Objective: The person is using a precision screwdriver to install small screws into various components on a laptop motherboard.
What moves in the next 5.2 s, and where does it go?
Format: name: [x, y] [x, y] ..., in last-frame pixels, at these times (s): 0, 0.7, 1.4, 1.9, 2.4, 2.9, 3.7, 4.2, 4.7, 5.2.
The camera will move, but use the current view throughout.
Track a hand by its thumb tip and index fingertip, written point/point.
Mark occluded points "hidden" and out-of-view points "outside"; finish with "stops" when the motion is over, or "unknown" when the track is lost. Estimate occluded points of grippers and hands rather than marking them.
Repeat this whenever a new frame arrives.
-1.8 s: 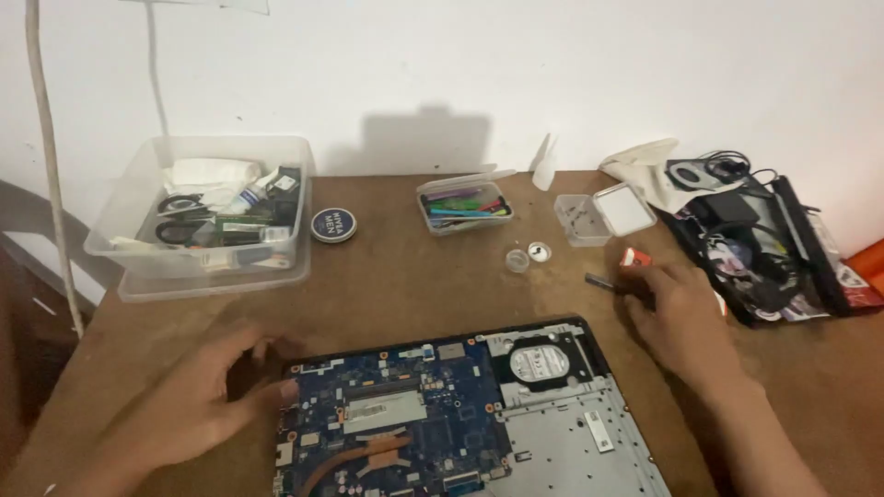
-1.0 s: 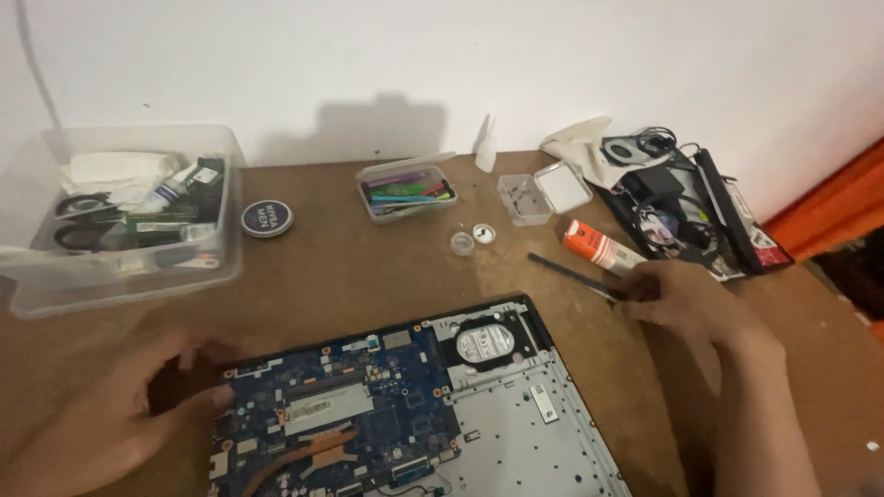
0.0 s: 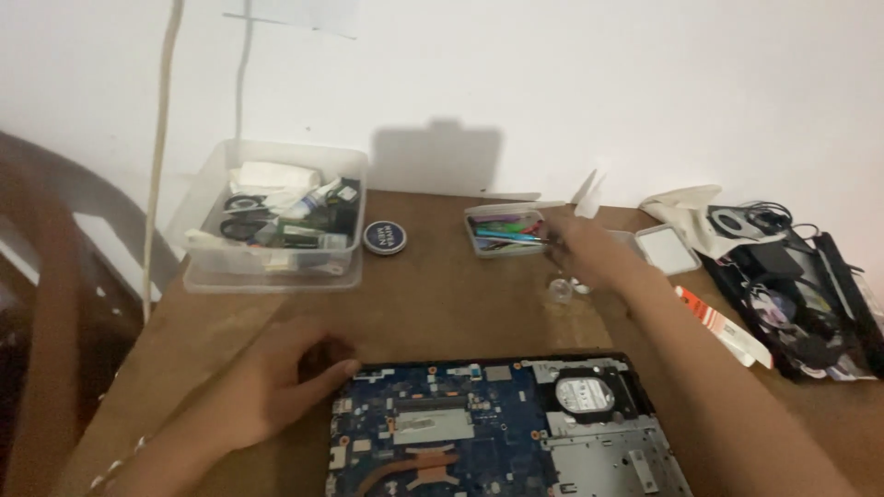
lime green precision screwdriver: hidden [522, 249] [664, 213] [646, 275] [660, 284] [588, 345] [645, 354] [548, 420] [627, 405] [603, 400]
small clear hinged screw box: [649, 251] [649, 251] [649, 251] [649, 252] [652, 250] [526, 303] [505, 370] stops
long thin black metal tool: [667, 337] [692, 351] stops
left hand: [353, 364]/[348, 368] [354, 363]/[354, 363] [357, 359]/[354, 362] [353, 351]/[357, 351] [351, 357]/[342, 366] [468, 368]/[470, 318] [475, 446]/[473, 377] [473, 446]/[472, 382] stops
right hand: [552, 249]/[539, 227] [543, 245]/[546, 250] [692, 203]/[682, 211] [617, 278]/[620, 269] [628, 289]/[648, 285] [558, 367]/[554, 351] [613, 373]/[601, 365] [514, 411]/[512, 406] [581, 393]/[555, 395] [582, 409]/[582, 401]

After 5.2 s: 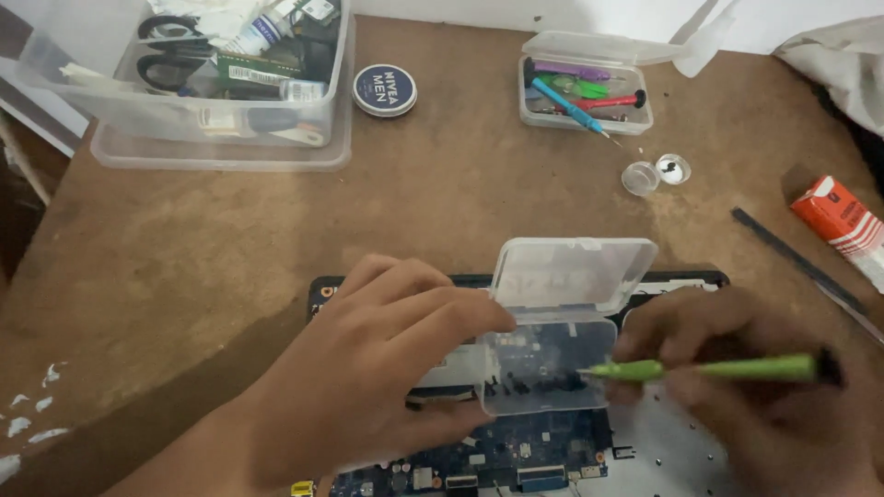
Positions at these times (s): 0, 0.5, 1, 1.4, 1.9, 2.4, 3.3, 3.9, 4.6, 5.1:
lime green precision screwdriver: [711, 370] [699, 369] [717, 358] [723, 354] [767, 339] [765, 356] [713, 378] [698, 400] [727, 356] [728, 301]
left hand: [490, 407]/[502, 334] [489, 407]/[506, 342] [494, 400]/[505, 345] [491, 394]/[503, 340] [498, 396]/[503, 346] stops
right hand: [672, 379]/[671, 365] [642, 380]/[648, 361] [673, 349]/[669, 344] [670, 358]/[664, 351] [727, 326]/[719, 382] [723, 347]/[696, 382] [646, 384]/[640, 381] [619, 411]/[613, 414] [688, 353]/[685, 342] [719, 298]/[695, 282]

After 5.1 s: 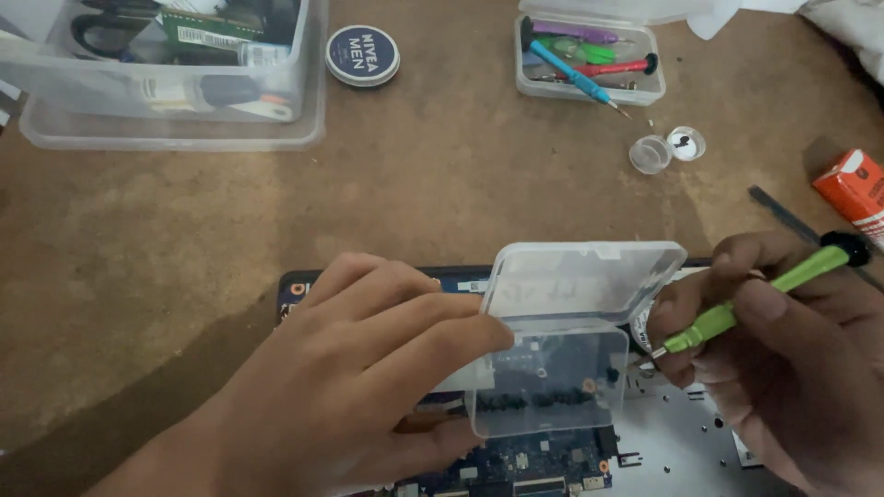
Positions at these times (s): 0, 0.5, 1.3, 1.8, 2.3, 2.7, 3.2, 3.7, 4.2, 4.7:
lime green precision screwdriver: [753, 300] [744, 311] [736, 462] [700, 437] [674, 419] [657, 408] [789, 406] [656, 432] [647, 441] [666, 432]
small clear hinged screw box: [564, 334] [559, 338] [558, 312] [567, 316] [571, 317] [568, 321] [564, 321] [566, 311] [562, 308] [557, 304]
left hand: [496, 414]/[498, 352] [492, 416]/[497, 353] [492, 407]/[488, 328] [487, 395]/[499, 323] [486, 399]/[503, 333] [480, 400]/[503, 338] [487, 393]/[501, 338] [492, 389]/[503, 331] [495, 388]/[502, 332] [497, 381]/[503, 330]
right hand: [743, 296]/[715, 277] [730, 298]/[718, 279] [693, 464]/outside unknown

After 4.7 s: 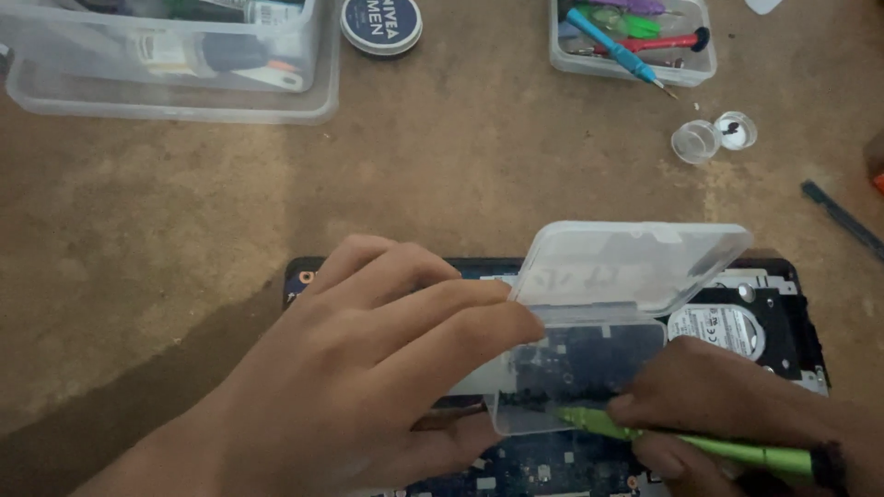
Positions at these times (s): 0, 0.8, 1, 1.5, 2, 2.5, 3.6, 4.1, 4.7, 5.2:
lime green precision screwdriver: [684, 440] [744, 413] [751, 394] [801, 311] [843, 282] [792, 317] [852, 406] [751, 429] outside [522, 464]
small clear hinged screw box: [601, 322] [592, 327] [585, 314] [538, 227] [487, 137] [479, 136] stops
tiny black screw: hidden hidden [571, 406] [638, 337] [665, 292] [627, 339] [614, 383] [548, 399] hidden hidden
left hand: [517, 399]/[526, 340] [502, 409]/[515, 346] [490, 413]/[514, 331] [477, 356]/[478, 229] [440, 241]/[430, 143] [635, 424]/[632, 321] [619, 380]/[604, 396] [536, 404]/[512, 416] outside outside
right hand: [617, 416]/[661, 424] [749, 391]/[688, 379] [780, 374]/[715, 363] [814, 281]/[755, 297] [869, 252]/[806, 281] [831, 285]/[754, 306] [881, 397]/[780, 363] [668, 422]/[656, 408] outside/[573, 441] outside/[512, 368]

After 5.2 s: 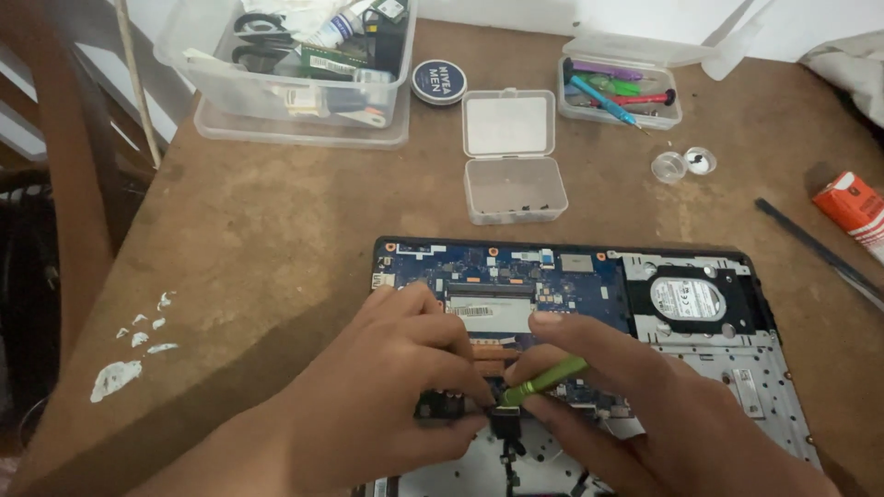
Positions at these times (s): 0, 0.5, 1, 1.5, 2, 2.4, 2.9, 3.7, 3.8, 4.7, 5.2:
lime green precision screwdriver: [546, 380] [543, 384] [533, 391] [528, 397] [511, 405] hidden hidden hidden hidden [499, 407] [511, 402]
left hand: [483, 426]/[493, 411] [461, 437]/[487, 382] [461, 422]/[475, 387] [469, 422]/[469, 415] [479, 400]/[429, 417] [474, 391]/[436, 415] [487, 423]/[465, 412] [489, 422]/[451, 408] [486, 419]/[463, 416] [481, 417]/[457, 409] [466, 430]/[443, 388]
right hand: [549, 422]/[537, 311] [547, 424]/[531, 312] [535, 431]/[505, 318] [528, 421]/[480, 380] [533, 442]/[490, 352] outside/[471, 399] [508, 467]/[475, 382] [503, 456]/[477, 389] [502, 443]/[482, 387] [507, 432]/[482, 383] [501, 439]/[485, 364]

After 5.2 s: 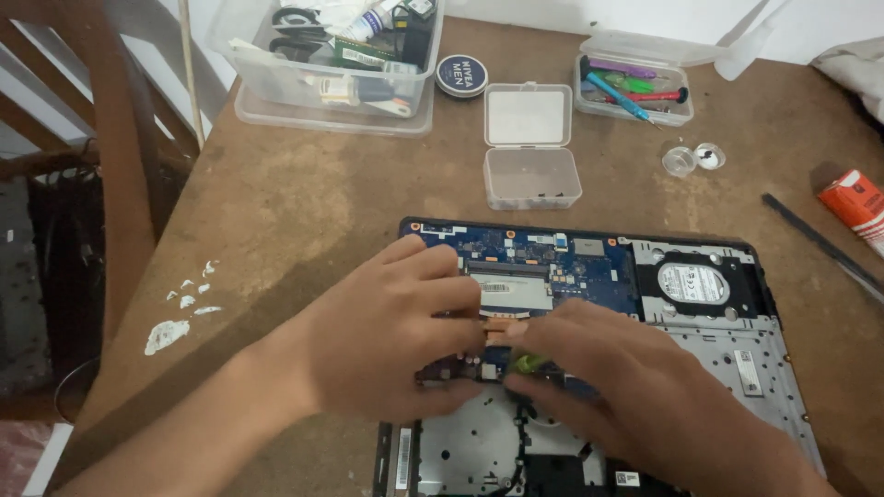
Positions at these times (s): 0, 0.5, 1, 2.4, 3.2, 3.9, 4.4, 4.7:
lime green precision screwdriver: [528, 362] [528, 368] [538, 365] [547, 358] hidden hidden hidden hidden
left hand: [485, 390]/[464, 352] [482, 391]/[465, 343] [470, 389]/[444, 323] [474, 394]/[449, 325] [469, 391]/[447, 322] [471, 392]/[440, 327] [468, 393]/[447, 323] [472, 393]/[447, 322]
right hand: [517, 397]/[506, 325] [528, 391]/[516, 371] [500, 377]/[525, 365] [512, 384]/[538, 360] [562, 361]/[570, 389] [559, 369]/[565, 391] [539, 359]/[570, 382] [540, 376]/[558, 401]

